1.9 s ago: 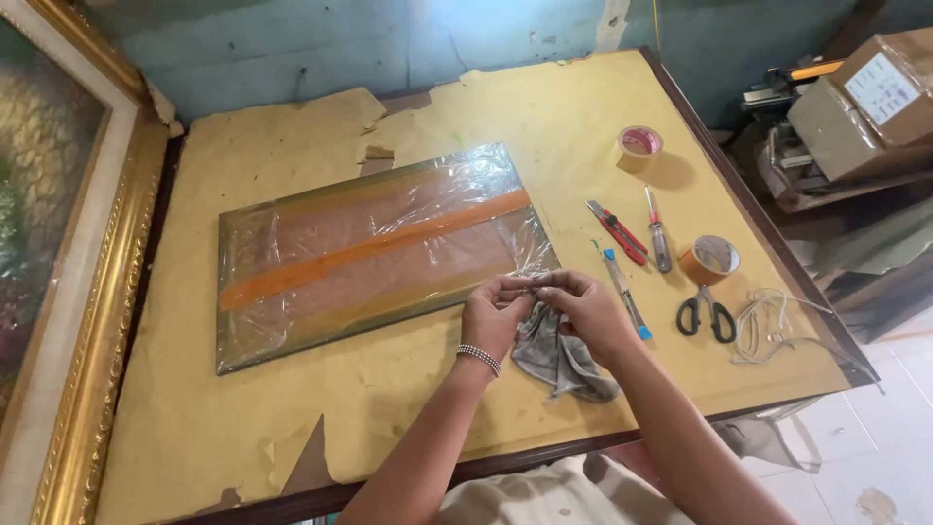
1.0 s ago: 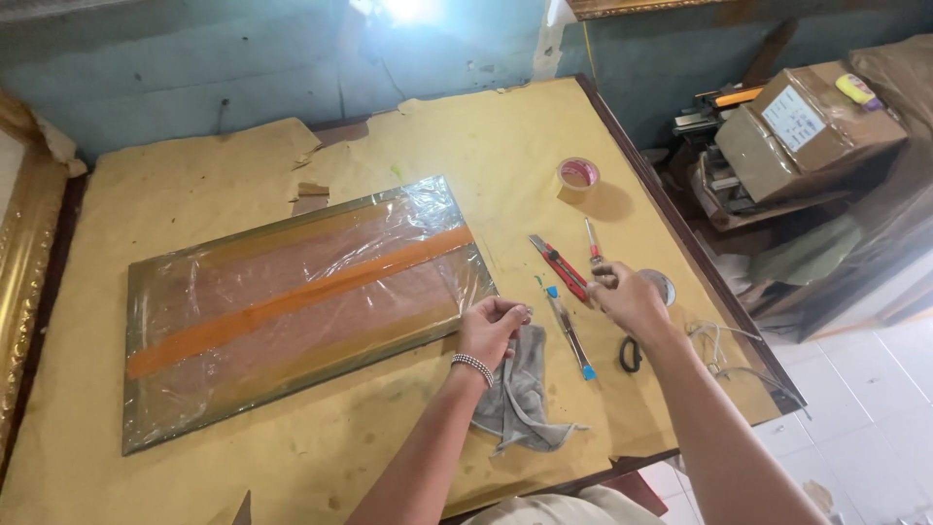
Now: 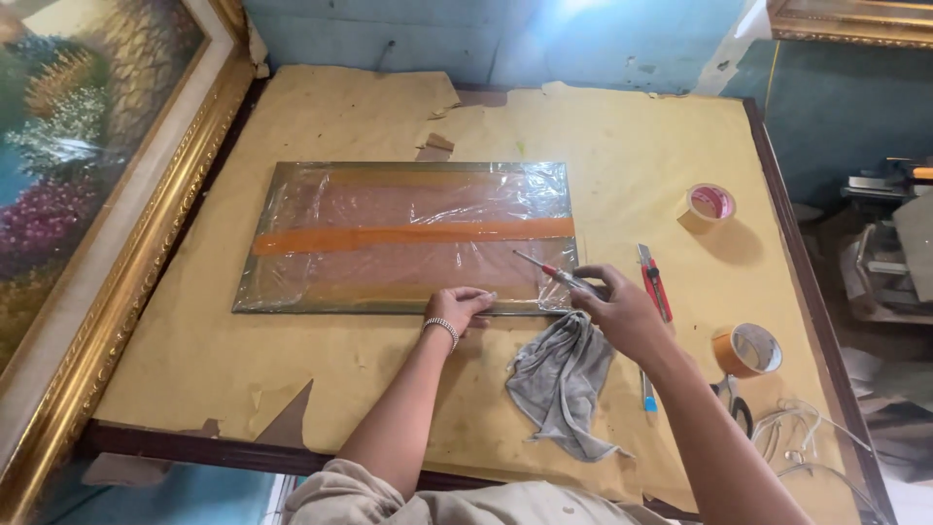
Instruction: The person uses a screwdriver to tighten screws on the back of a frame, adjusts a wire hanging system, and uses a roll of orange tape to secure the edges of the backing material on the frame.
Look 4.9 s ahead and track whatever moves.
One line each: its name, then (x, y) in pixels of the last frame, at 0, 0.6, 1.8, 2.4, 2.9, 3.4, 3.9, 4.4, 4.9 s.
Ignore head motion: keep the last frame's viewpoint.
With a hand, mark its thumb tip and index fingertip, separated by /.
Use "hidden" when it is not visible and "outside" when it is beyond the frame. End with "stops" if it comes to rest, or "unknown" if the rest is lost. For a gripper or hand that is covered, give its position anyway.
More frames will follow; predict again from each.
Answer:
screwdriver with red and clear handle: (557, 274) (547, 274) (529, 293) (531, 293) (530, 293) (525, 285) (516, 285) stops
right hand: (571, 293)/(577, 275) (547, 294)/(559, 272) (528, 295)/(526, 280) (530, 296)/(529, 283) (531, 296)/(529, 282) (530, 286)/(520, 263) (518, 286)/(503, 267) (516, 283)/(502, 266) (517, 279)/(500, 260)

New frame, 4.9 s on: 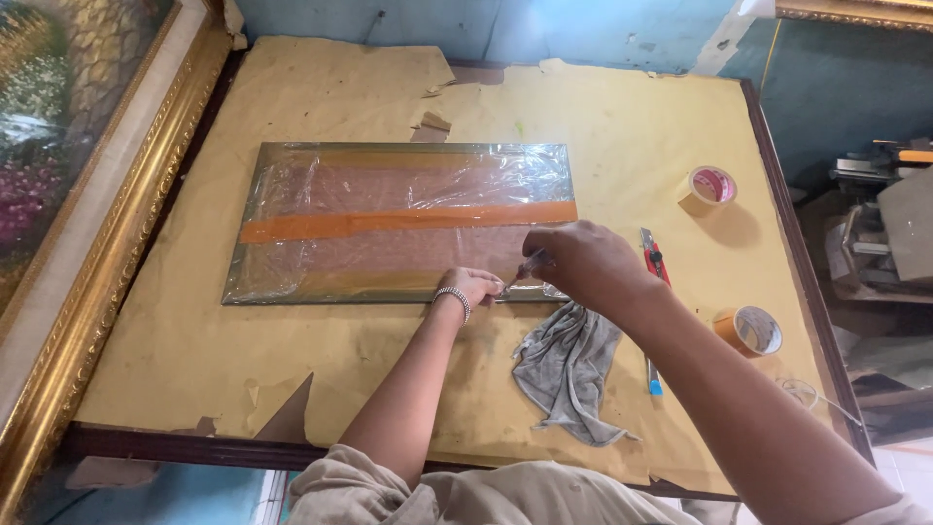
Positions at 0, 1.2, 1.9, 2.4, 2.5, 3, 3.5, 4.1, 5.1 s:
right hand: (541, 269)/(521, 249) (535, 268)/(519, 258) (498, 260)/(528, 256) (517, 279)/(533, 262) (517, 276)/(535, 264) (533, 267)/(520, 263) (531, 269)/(520, 268) (530, 266)/(537, 268) (535, 267)/(528, 265)

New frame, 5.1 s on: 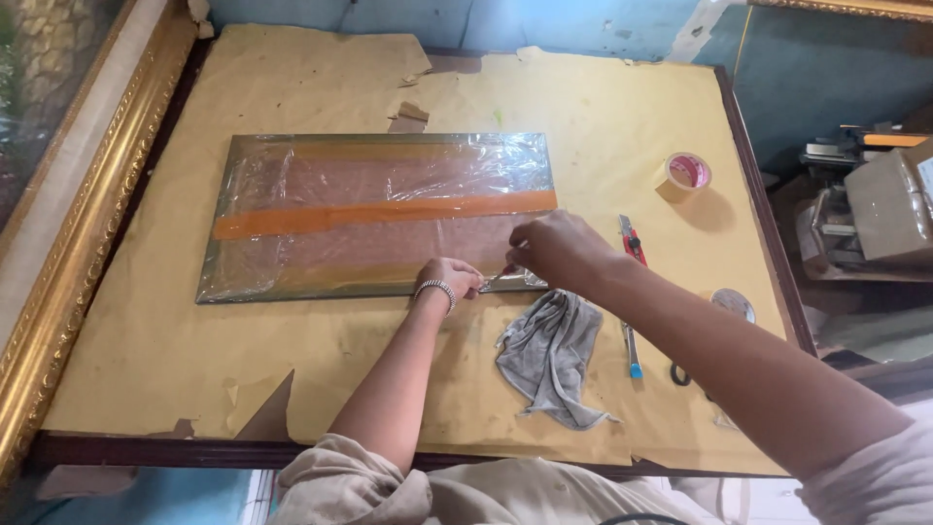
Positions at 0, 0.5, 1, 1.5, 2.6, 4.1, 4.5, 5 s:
right hand: (514, 255)/(507, 254) (517, 249)/(519, 253) (523, 265)/(525, 274) (538, 257)/(529, 251) (506, 266)/(506, 269) (524, 266)/(512, 260) (536, 266)/(516, 258) (525, 267)/(508, 262)

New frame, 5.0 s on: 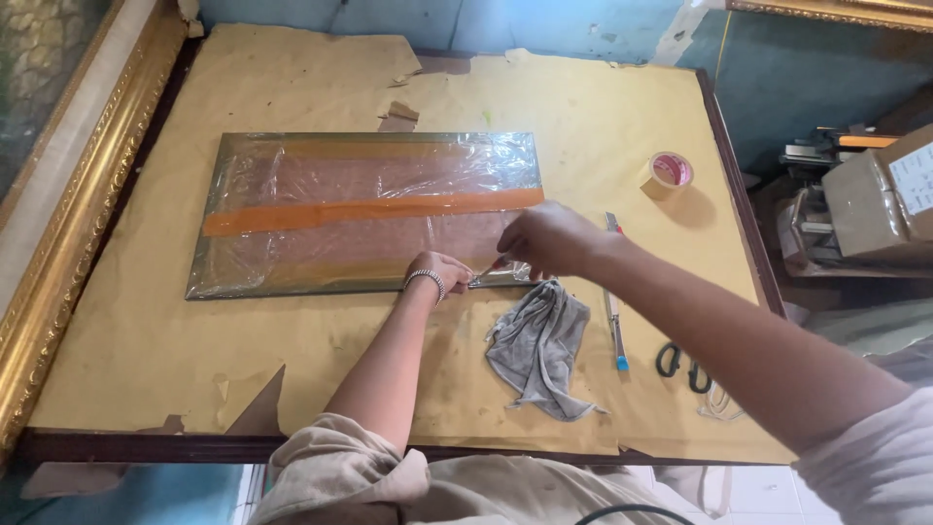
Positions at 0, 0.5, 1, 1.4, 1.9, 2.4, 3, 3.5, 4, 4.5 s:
right hand: (513, 257)/(496, 252) (512, 253)/(499, 251) (509, 244)/(518, 249) (531, 247)/(502, 251) (525, 253)/(495, 240) (516, 246)/(488, 240) (524, 252)/(497, 262) (531, 242)/(505, 246) (534, 244)/(496, 246) (546, 246)/(506, 247)

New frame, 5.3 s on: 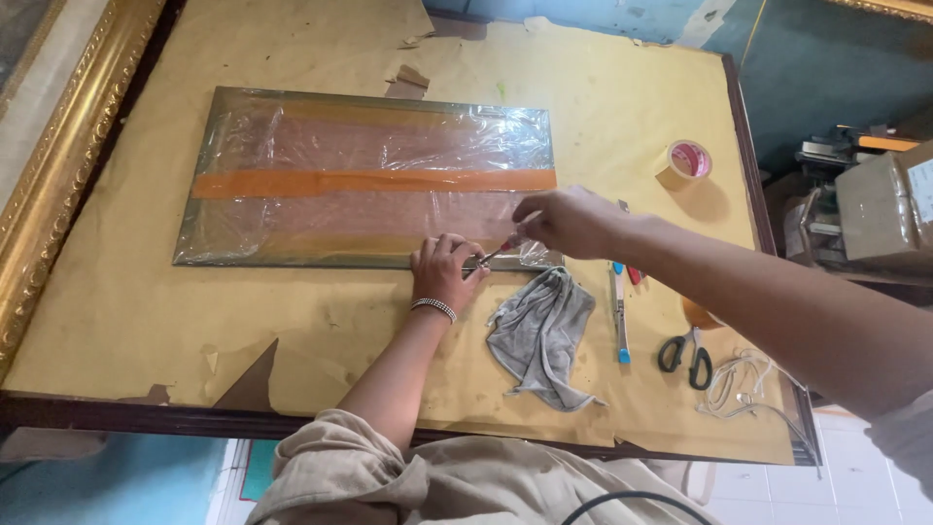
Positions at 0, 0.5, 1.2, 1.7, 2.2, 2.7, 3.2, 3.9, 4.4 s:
right hand: (529, 230)/(516, 221) (526, 240)/(507, 231) (521, 236)/(518, 225) (520, 240)/(522, 235) (528, 246)/(508, 240) (536, 250)/(503, 256) (534, 238)/(502, 251) (509, 240)/(496, 238) (526, 243)/(499, 252)

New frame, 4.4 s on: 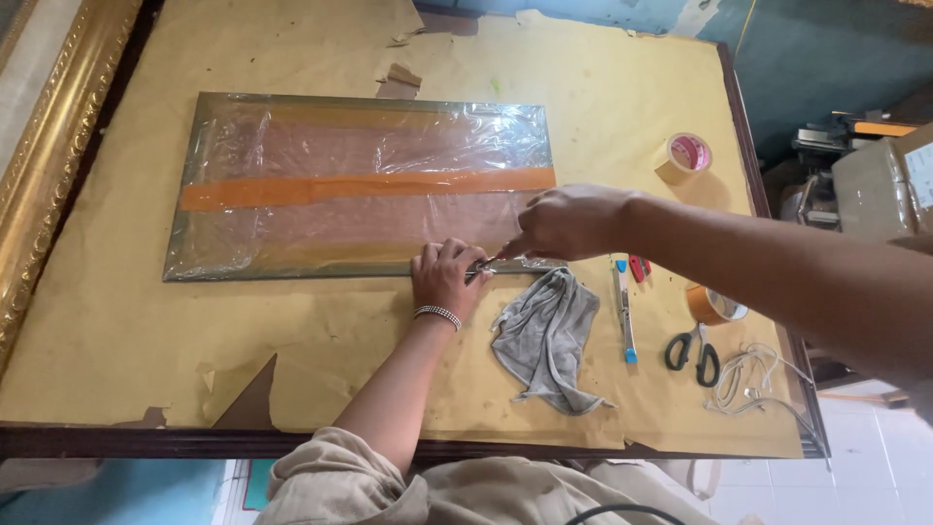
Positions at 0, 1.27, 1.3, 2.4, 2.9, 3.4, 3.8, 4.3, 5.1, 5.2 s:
screwdriver with red and clear handle: (510, 251) (590, 240) (593, 239) (482, 87) (525, 116) (584, 243) (540, 278) (600, 315) (795, 392) (789, 381)
plastic-wrapped picture frame with orange tape: (369, 184) (369, 184) (369, 184) (403, 178) (400, 211) (431, 187) (414, 187) (412, 182) (537, 205) (537, 205)
left hand: (484, 277)/(481, 262) (463, 287)/(477, 271) (463, 287)/(477, 271) (452, 253)/(449, 273) (358, 294)/(352, 311) (348, 204)/(328, 216) (326, 179)/(326, 197) (399, 310)/(398, 280) (742, 379)/(740, 375) (749, 381)/(744, 376)
right hand: (531, 249)/(504, 259) (601, 249)/(578, 250) (602, 253)/(577, 247) (491, 103)/(486, 89) (513, 146)/(525, 160) (544, 251)/(547, 268) (513, 288)/(516, 301) (552, 307)/(558, 308) (799, 414)/(797, 395) (799, 406)/(793, 386)

